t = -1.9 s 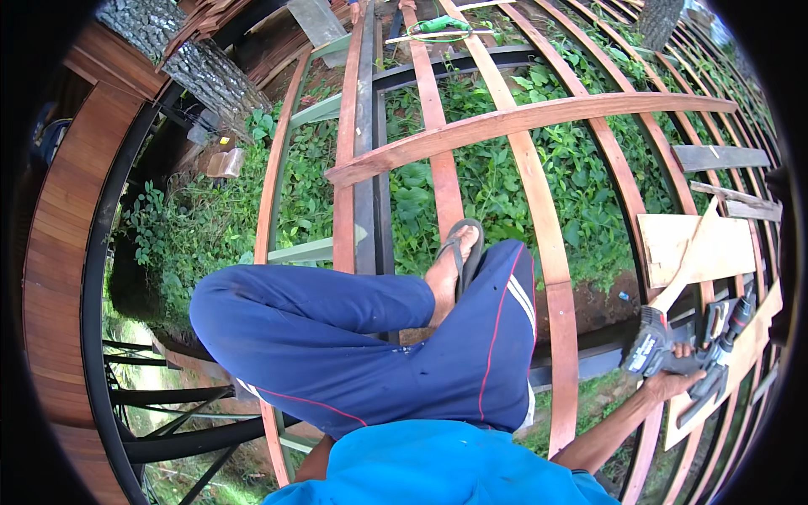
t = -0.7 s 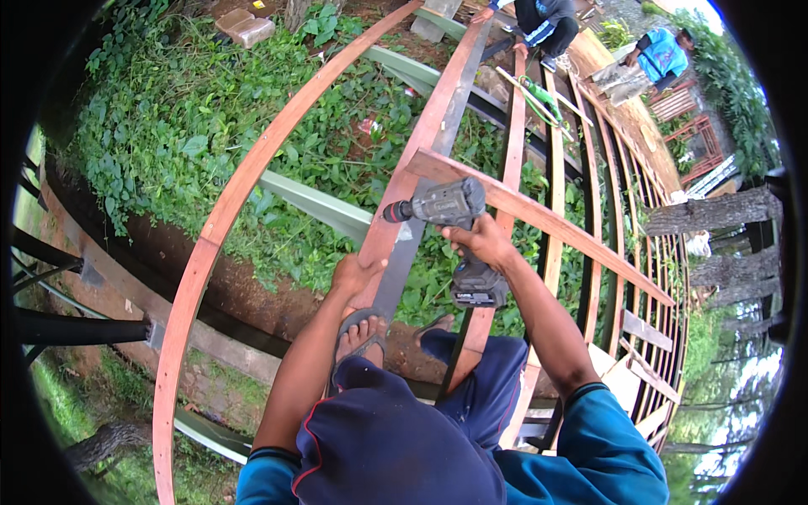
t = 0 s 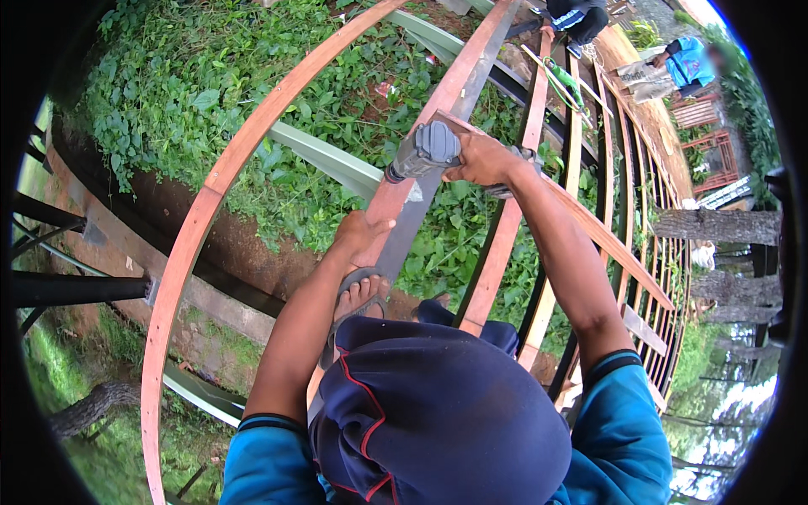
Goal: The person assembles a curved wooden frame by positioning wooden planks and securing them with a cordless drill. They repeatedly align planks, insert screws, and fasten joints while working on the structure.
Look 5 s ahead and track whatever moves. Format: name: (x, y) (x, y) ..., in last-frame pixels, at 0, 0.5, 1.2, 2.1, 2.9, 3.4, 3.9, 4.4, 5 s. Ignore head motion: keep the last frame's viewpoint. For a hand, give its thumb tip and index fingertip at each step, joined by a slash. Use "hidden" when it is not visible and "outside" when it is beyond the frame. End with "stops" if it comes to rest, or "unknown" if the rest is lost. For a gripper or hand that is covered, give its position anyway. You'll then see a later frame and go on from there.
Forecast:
grey cordless drill: (449, 155) (450, 151) (447, 142) (438, 165) (436, 151) (446, 157) (441, 152) (434, 151) (451, 210)
left hand: (395, 224)/(364, 225) (396, 223)/(365, 230) (393, 220)/(362, 223) (386, 224)/(352, 228) (383, 228)/(356, 232) (348, 265)/(350, 267) (359, 254)/(353, 256) (373, 244)/(345, 254) (358, 170)/(364, 191)
right hand: (445, 181)/(459, 159) (432, 171)/(433, 155) (430, 165)/(437, 154) (430, 181)/(447, 167) (427, 168)/(446, 164) (433, 175)/(437, 155) (432, 174)/(439, 161) (425, 170)/(443, 165) (439, 204)/(439, 204)

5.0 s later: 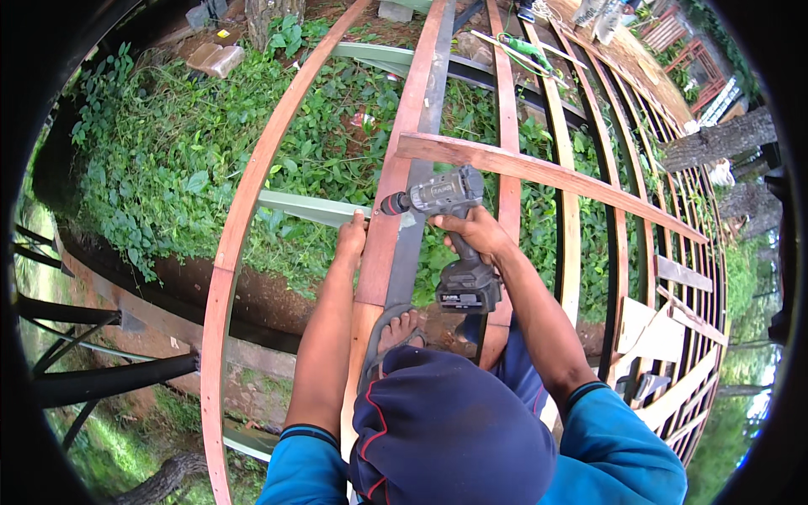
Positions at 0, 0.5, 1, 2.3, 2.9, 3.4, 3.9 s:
grey cordless drill: (454, 221) (536, 297) (558, 323) (642, 343) (642, 339) (649, 337) (646, 332)
left hand: (358, 209)/(371, 226) (369, 206)/(373, 219) (353, 207)/(351, 220) (408, 314)/(391, 312) (389, 302)/(378, 315) (391, 298)/(380, 302) (397, 325)/(394, 311)
right hand: (435, 223)/(437, 222) (520, 291)/(507, 281) (533, 323)/(516, 302) (649, 339)/(644, 334) (639, 331)/(632, 332) (645, 327)/(629, 340) (631, 428)/(641, 425)

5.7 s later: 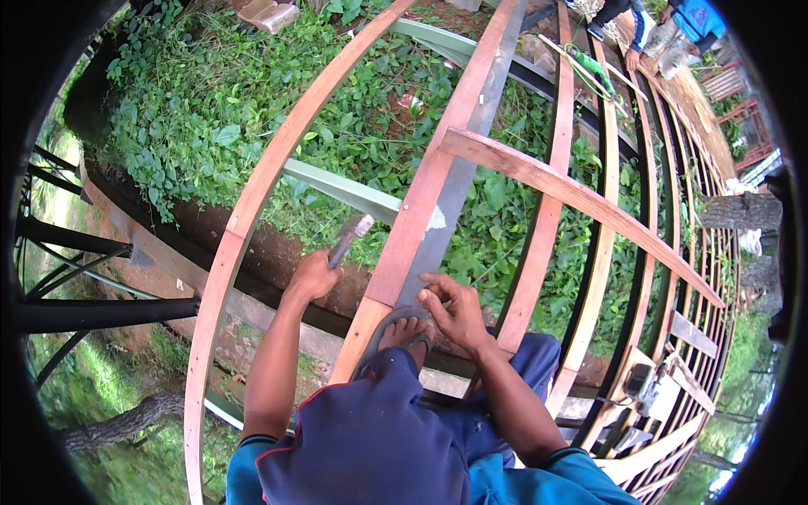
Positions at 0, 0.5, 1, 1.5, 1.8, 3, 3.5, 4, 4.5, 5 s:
hatchet with dark handle: (345, 244) (360, 255) (368, 248) (367, 257) (368, 257) (272, 288) (251, 344) (256, 315) (257, 287) (273, 264)
long reddish wooden plank: (596, 206) (596, 206) (596, 206) (596, 206) (596, 206) (605, 211) (604, 220) (610, 226) (590, 220) (513, 177)
left hand: (339, 273)/(331, 267) (350, 281)/(344, 278) (362, 272)/(356, 270) (360, 278)/(355, 274) (363, 275)/(359, 268) (291, 316)/(285, 310) (272, 361)/(265, 359) (280, 330)/(273, 326) (288, 309)/(281, 302) (313, 289)/(306, 276)
right hand: (422, 296)/(421, 279) (438, 302)/(439, 289) (428, 314)/(427, 300) (433, 312)/(433, 301) (432, 309)/(432, 295) (542, 186)/(550, 158) (566, 206)/(577, 195) (577, 213)/(588, 200) (556, 198)/(560, 192) (535, 182)/(536, 180)

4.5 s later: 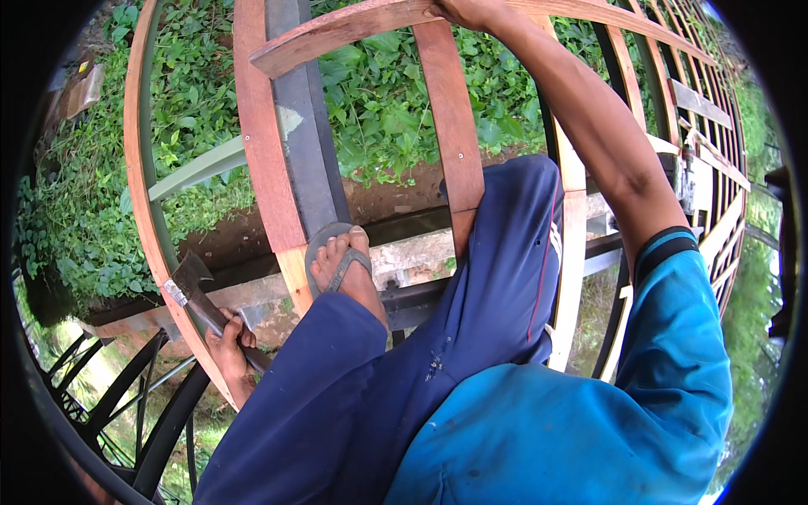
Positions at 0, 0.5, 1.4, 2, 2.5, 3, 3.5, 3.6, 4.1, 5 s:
hatchet with dark handle: (211, 314) (193, 295) (192, 293) (200, 307) (208, 322) (209, 319) (213, 335) (217, 345) (212, 307) (696, 298)
long reddish wooden plank: (505, 6) (377, 13) (500, 0) (568, 5) (588, 16) (467, 14) (454, 13) (474, 6) outside outside
left hand: (236, 319)/(228, 316) (227, 296)/(217, 288) (232, 310)/(224, 307) (240, 267)/(236, 260) (234, 333)/(226, 328) (237, 329)/(228, 324) (236, 342)/(228, 338) (241, 352)/(233, 349) (233, 323)/(232, 316) (306, 297)/(335, 251)
right hand: (433, 2)/outside (393, 2)/outside (458, 62)/(472, 30) (410, 24)/(414, 2) (540, 18)/outside (360, 48)/(354, 26) (374, 38)/(377, 13) (404, 24)/(408, 1) (387, 59)/(389, 20) (610, 278)/(611, 275)

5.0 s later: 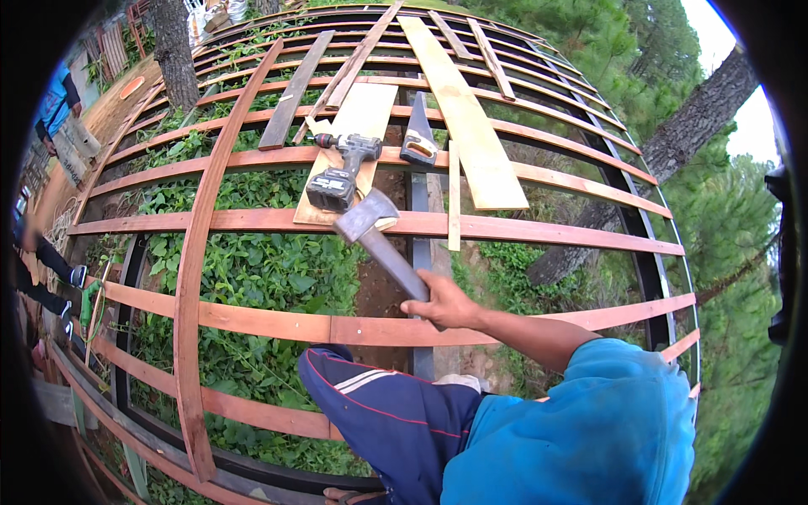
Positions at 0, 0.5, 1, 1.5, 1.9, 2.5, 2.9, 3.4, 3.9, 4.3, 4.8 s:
hatchet with dark handle: (388, 255) (486, 169) (469, 208) (469, 208) (469, 208) hidden hidden hidden hidden hidden hidden
thin pale wooden strip: (454, 196) (454, 196) (462, 192) (235, 363) (265, 436) (250, 440) (253, 438) (259, 441) (295, 467) (297, 475) (304, 480)
left hand: outside outside outside outside (305, 496)/outside stops
right hand: (407, 307)/(414, 290) (486, 193)/(499, 189) (458, 183)/(464, 168) (327, 361)/(298, 341) (276, 428)/(257, 434) (260, 423)/(245, 432) (266, 431)/(248, 436) (269, 446)/(252, 447) (307, 471)/(283, 463) (298, 478)/(283, 469) (298, 486)/(283, 480)

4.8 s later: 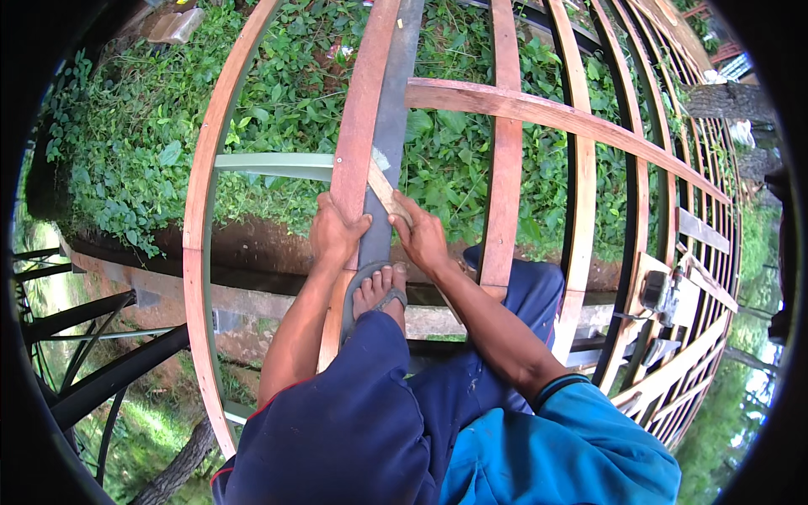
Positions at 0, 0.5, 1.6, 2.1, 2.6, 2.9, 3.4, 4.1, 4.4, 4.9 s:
thin pale wooden strip: (410, 234) (420, 243) (420, 243) (420, 243) (422, 244) (426, 231) (279, 169) (257, 153) stops
left hand: (367, 219)/(331, 201) (370, 220)/(331, 201) (366, 211)/(341, 199) (370, 211)/(339, 204) (375, 219)/(337, 208) (371, 218)/(333, 205) (303, 186)/(306, 167) (268, 151)/(278, 144) stops
right hand: (391, 218)/(394, 197) (520, 110)/(521, 89) (515, 130)/(519, 117) (434, 215)/(446, 187) (429, 264)/(438, 262) (437, 275)/(441, 273) (291, 237)/(286, 205) (460, 212)/(462, 194) (446, 227)/(452, 208) (446, 227)/(452, 210)

